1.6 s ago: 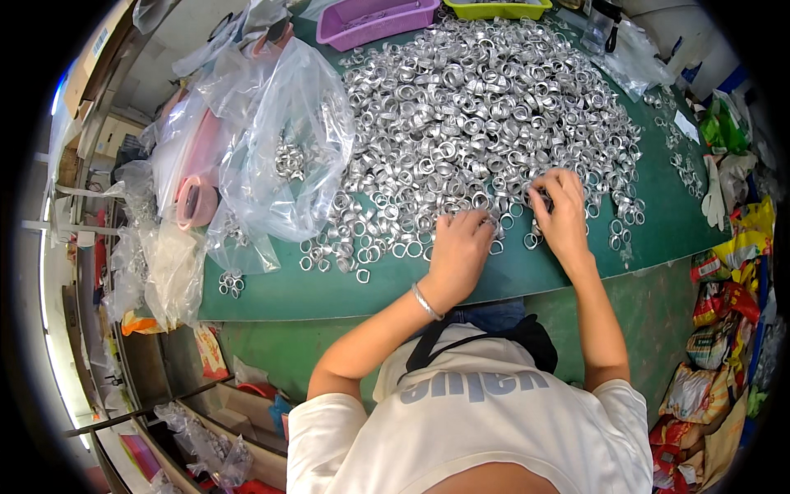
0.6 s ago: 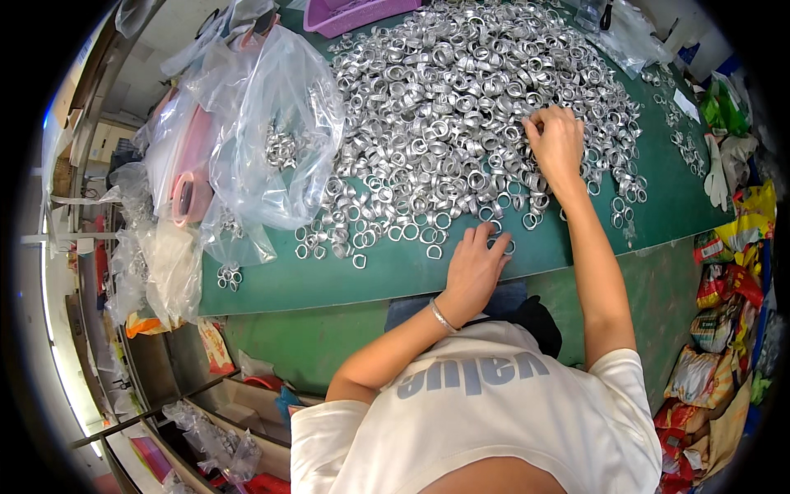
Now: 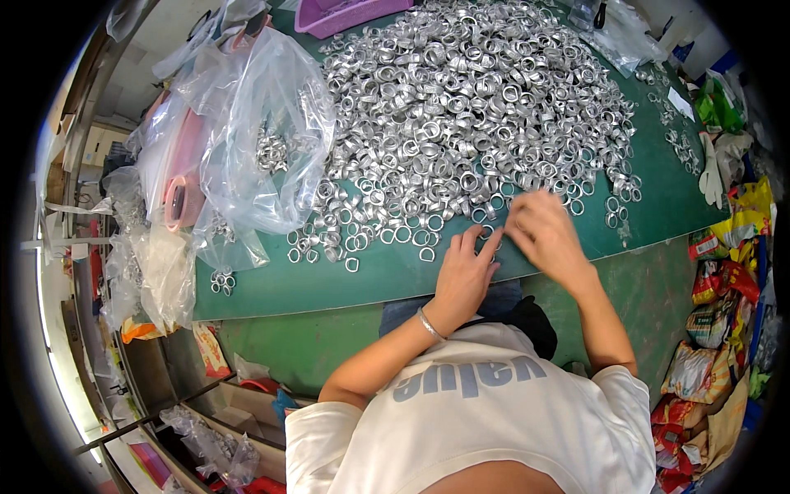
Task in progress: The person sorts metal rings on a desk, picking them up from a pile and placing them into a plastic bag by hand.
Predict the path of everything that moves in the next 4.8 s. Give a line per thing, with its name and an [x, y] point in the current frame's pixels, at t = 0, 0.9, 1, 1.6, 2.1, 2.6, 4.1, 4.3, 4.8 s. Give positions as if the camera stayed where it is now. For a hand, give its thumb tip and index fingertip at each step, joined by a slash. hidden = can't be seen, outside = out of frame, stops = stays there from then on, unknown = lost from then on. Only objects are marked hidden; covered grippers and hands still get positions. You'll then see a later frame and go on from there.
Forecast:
handful of silver metal rings: [488, 241] [488, 234] [487, 236] [502, 246] [509, 238] [503, 232] [502, 235] [509, 238] [508, 239]
left hand: [493, 265]/[495, 232] [492, 259]/[500, 234] [494, 260]/[502, 236] [501, 260]/[500, 240] [505, 256]/[509, 241] [500, 249]/[502, 236] [498, 255]/[503, 240] [502, 255]/[509, 242] [494, 257]/[508, 242]
right hand: [511, 230]/[513, 220] [534, 174]/[535, 163] [530, 172]/[532, 161] [513, 245]/[513, 236] [568, 219]/[568, 201] [598, 173]/[610, 153] [556, 185]/[558, 176] [562, 156]/[561, 148] [571, 161]/[566, 153]

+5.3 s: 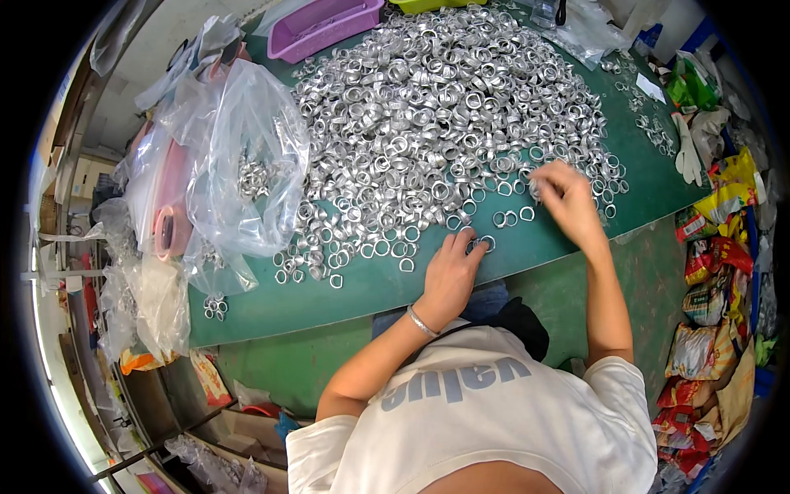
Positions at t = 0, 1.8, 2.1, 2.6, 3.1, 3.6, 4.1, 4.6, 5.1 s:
handful of silver metal rings: [485, 243] [503, 228] [498, 234] [484, 241] [469, 248] [250, 269] [199, 247] [211, 267] [211, 267]
silver metal ring: hidden [548, 154] [522, 191] [511, 224] [473, 236] hidden hidden hidden hidden
left hand: [477, 259]/[487, 245] [486, 254]/[502, 231] [490, 253]/[500, 236] [478, 227]/[486, 227] [459, 215]/[478, 229] [237, 256]/[243, 253] [192, 239]/[192, 229] [186, 260]/[186, 252] [177, 226]/[178, 230]
right hand: [542, 186]/[534, 178] [542, 151]/[548, 151] [527, 195]/[526, 183] [512, 221]/[510, 213] [481, 231]/[477, 222] [483, 237]/[478, 237] [469, 240]/[465, 242] [456, 238]/[452, 241] [452, 235]/[447, 237]

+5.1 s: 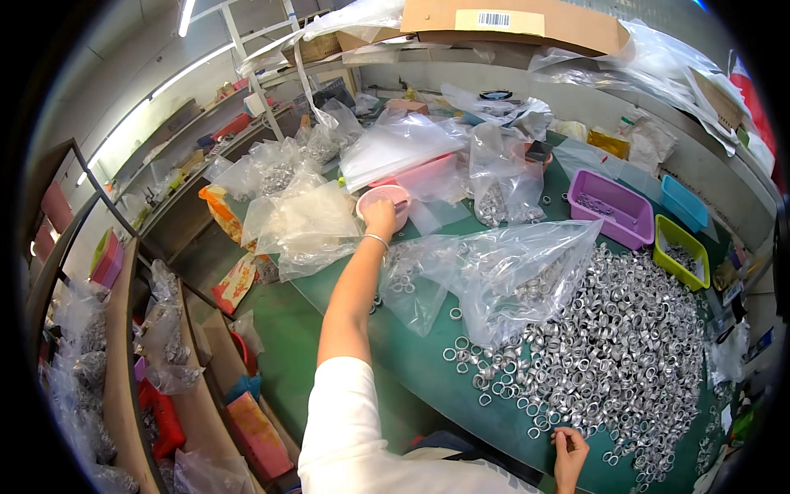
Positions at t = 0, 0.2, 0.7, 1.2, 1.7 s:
smartphone in red case: [397, 205] [398, 205] [399, 201] [383, 156] [587, 411]
left hand: [392, 210]/[388, 212] [392, 208]/[391, 209] [390, 201]/[386, 203] [373, 153]/[373, 147] [542, 422]/[572, 423]
right hand: [559, 433]/[555, 431] [558, 431]/[554, 430] [550, 430]/[551, 425] [545, 428]/[540, 426] [616, 431]/[584, 388]

